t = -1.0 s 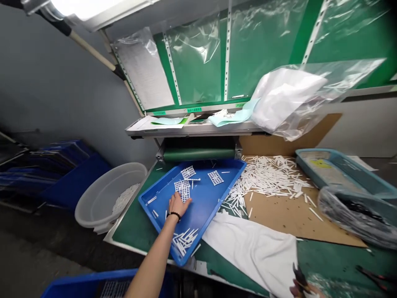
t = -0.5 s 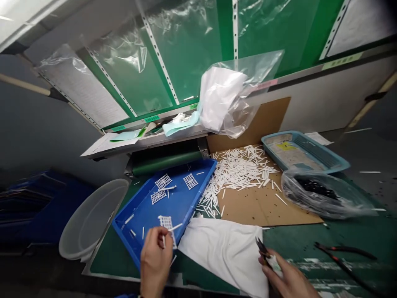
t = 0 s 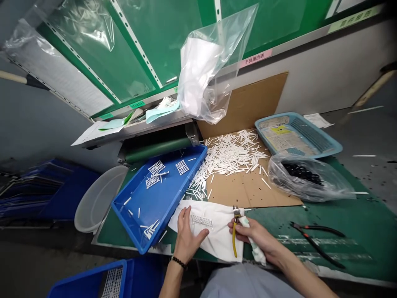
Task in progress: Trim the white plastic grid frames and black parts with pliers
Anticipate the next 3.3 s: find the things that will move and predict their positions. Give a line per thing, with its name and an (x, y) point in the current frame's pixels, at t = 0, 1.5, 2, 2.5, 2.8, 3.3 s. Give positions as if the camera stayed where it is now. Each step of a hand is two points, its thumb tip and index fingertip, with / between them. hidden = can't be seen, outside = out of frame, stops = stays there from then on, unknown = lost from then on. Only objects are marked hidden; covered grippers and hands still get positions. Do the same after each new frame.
yellow-handled cutting pliers: (238, 225) (203, 232) (202, 229) stops
white plastic grid frame: (200, 220) (191, 231) (191, 230) (191, 229) stops
left hand: (204, 229)/(190, 208) (201, 235)/(184, 217) (201, 233)/(185, 216) stops
right hand: (234, 225)/(232, 223) (205, 237)/(206, 236) (204, 235)/(203, 232) (208, 235)/(205, 230) stops

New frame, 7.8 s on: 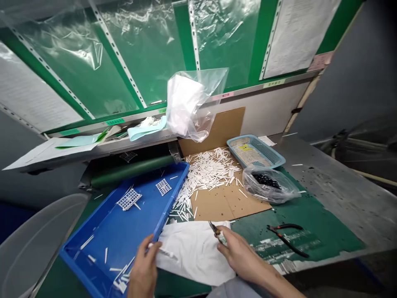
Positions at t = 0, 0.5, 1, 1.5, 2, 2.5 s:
yellow-handled cutting pliers: (218, 234) (201, 250) (200, 261) (196, 262) (198, 260) (193, 262)
white plastic grid frame: (164, 252) (181, 258) (177, 268) (175, 266) (173, 262) (164, 267)
left hand: (150, 254)/(158, 246) (197, 260)/(182, 246) (196, 270)/(174, 247) (194, 271)/(174, 246) (195, 267)/(175, 245) (174, 275)/(161, 252)
right hand: (222, 246)/(214, 233) (212, 259)/(205, 256) (208, 267)/(205, 264) (202, 267)/(199, 265) (205, 266)/(200, 266) (198, 264)/(194, 263)

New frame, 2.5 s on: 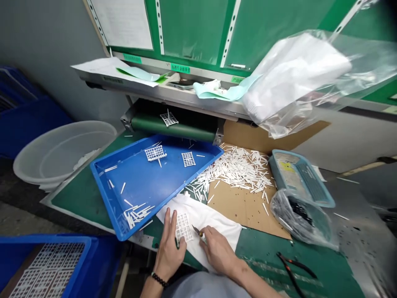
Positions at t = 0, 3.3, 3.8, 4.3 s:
white plastic grid frame: (158, 157) (158, 157) (159, 170) (170, 193)
left hand: (181, 235)/(179, 212) (160, 173)/(161, 158) (163, 184)/(167, 166) (176, 207)/(162, 174)

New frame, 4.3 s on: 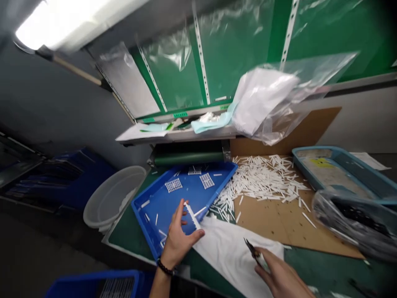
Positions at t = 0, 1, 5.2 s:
yellow-handled cutting pliers: hidden (235, 256) (317, 263)
white plastic grid frame: (193, 217) (221, 252) hidden
left hand: (200, 229)/(183, 201) (232, 263)/(213, 232) unknown

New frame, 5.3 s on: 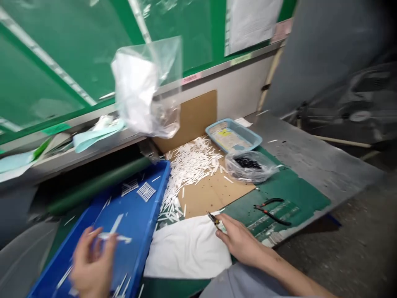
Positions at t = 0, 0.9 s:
yellow-handled cutting pliers: (218, 223) (187, 259)
right hand: (221, 233)/(213, 222) (193, 266)/(191, 260)

